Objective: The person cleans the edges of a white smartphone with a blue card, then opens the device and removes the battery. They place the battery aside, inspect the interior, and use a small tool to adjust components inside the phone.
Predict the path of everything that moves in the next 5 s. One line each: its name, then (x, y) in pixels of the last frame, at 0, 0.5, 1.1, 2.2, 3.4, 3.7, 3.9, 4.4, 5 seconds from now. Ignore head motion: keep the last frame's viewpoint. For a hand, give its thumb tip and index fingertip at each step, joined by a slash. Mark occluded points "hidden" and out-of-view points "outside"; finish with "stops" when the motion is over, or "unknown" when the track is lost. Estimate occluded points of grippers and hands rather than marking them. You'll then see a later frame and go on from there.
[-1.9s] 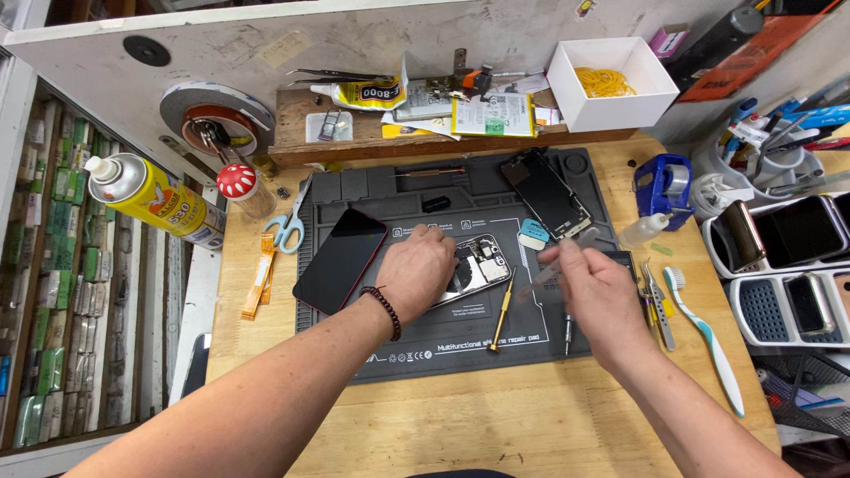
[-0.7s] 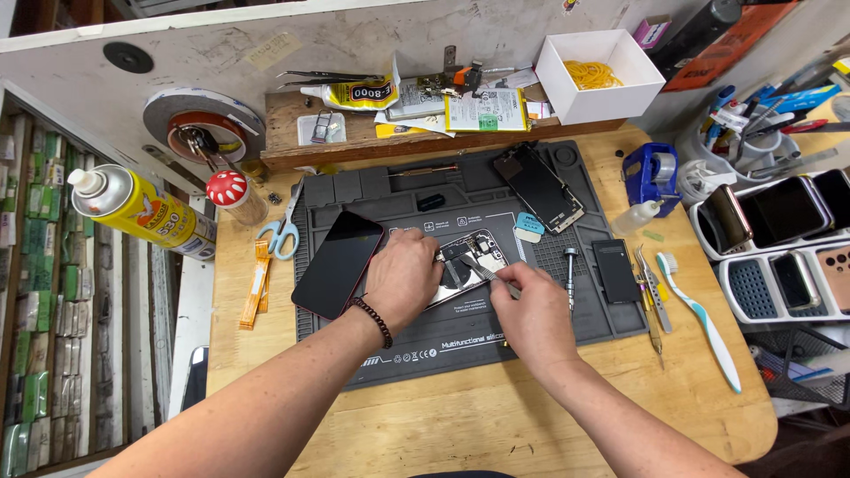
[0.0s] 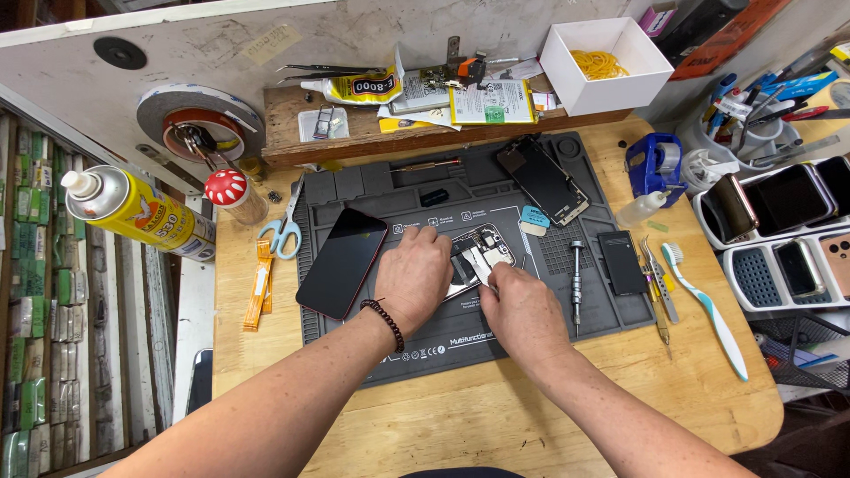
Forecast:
flat metal pry tool: (483, 272) (481, 272) (518, 278) (490, 273) (505, 267) (503, 263) (504, 262) (505, 264) (497, 270)
gold screwdriver: (527, 314) (527, 314) (527, 314) (511, 325) (493, 305) stops
left hand: (443, 264)/(440, 257) (446, 257)/(437, 251) (448, 258)/(438, 248) (449, 258)/(437, 251) (450, 258)/(437, 249) (449, 258)/(438, 247) (447, 258)/(438, 247) (450, 257)/(436, 246) (421, 272)/(415, 249)
right hand: (483, 286)/(496, 291) (480, 286)/(494, 293) (513, 283)/(525, 284) (497, 289)/(506, 289) (503, 270)/(511, 273) (503, 267)/(513, 270) (504, 268)/(514, 269) (505, 266)/(514, 267) (498, 275)/(506, 276)

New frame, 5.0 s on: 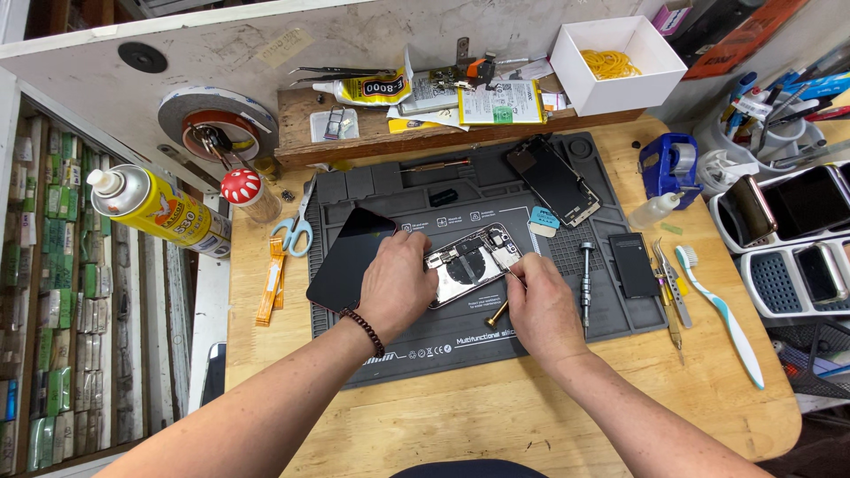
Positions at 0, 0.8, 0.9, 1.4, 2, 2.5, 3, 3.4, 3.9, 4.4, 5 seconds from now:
opened white smartphone: (467, 264) (466, 264) (466, 265) (466, 266) (470, 265) (470, 264) (470, 264) (470, 264) (473, 259) (447, 254) (449, 268)
flat metal pry tool: (509, 271) (484, 277) (483, 276) (476, 276) (476, 275) (477, 275) (477, 276) (502, 256) (487, 220) (467, 213) (479, 226)
left hand: (431, 272)/(426, 249) (432, 253)/(432, 245) (440, 252)/(440, 248) (428, 239)/(440, 232) (441, 261)/(432, 255) (449, 262)/(435, 254) (451, 266)/(433, 256) (446, 265)/(436, 259) (446, 261)/(435, 253) (427, 247)/(416, 235) (434, 262)/(424, 242)
right hand: (509, 276)/(517, 277) (487, 285)/(493, 282) (486, 285)/(494, 281) (478, 287)/(489, 287) (482, 286)/(490, 287) (484, 284)/(492, 287) (485, 282)/(491, 287) (512, 267)/(515, 258) (500, 214)/(491, 210) (481, 204)/(476, 201) (489, 221)/(485, 214)

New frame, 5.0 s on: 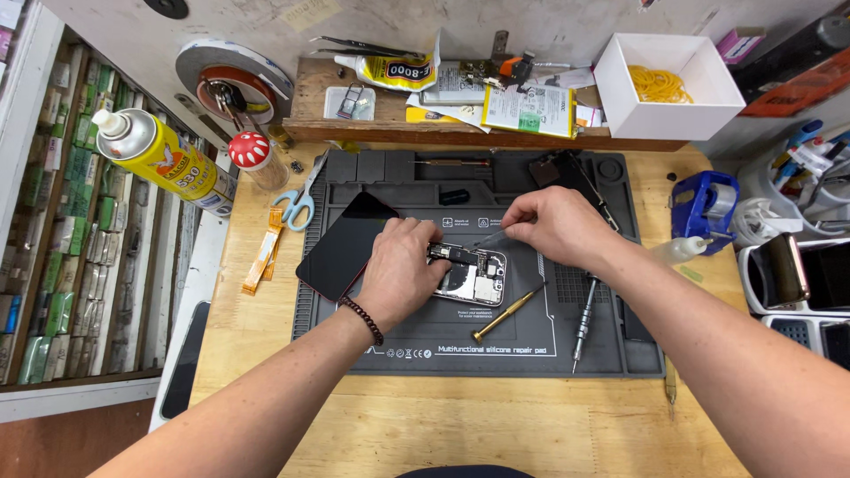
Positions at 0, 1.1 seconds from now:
flat metal pry tool: (498, 236) (512, 260)
left hand: (444, 265)/(438, 242) (456, 275)/(453, 254)
right hand: (510, 232)/(506, 225) (541, 264)/(538, 259)

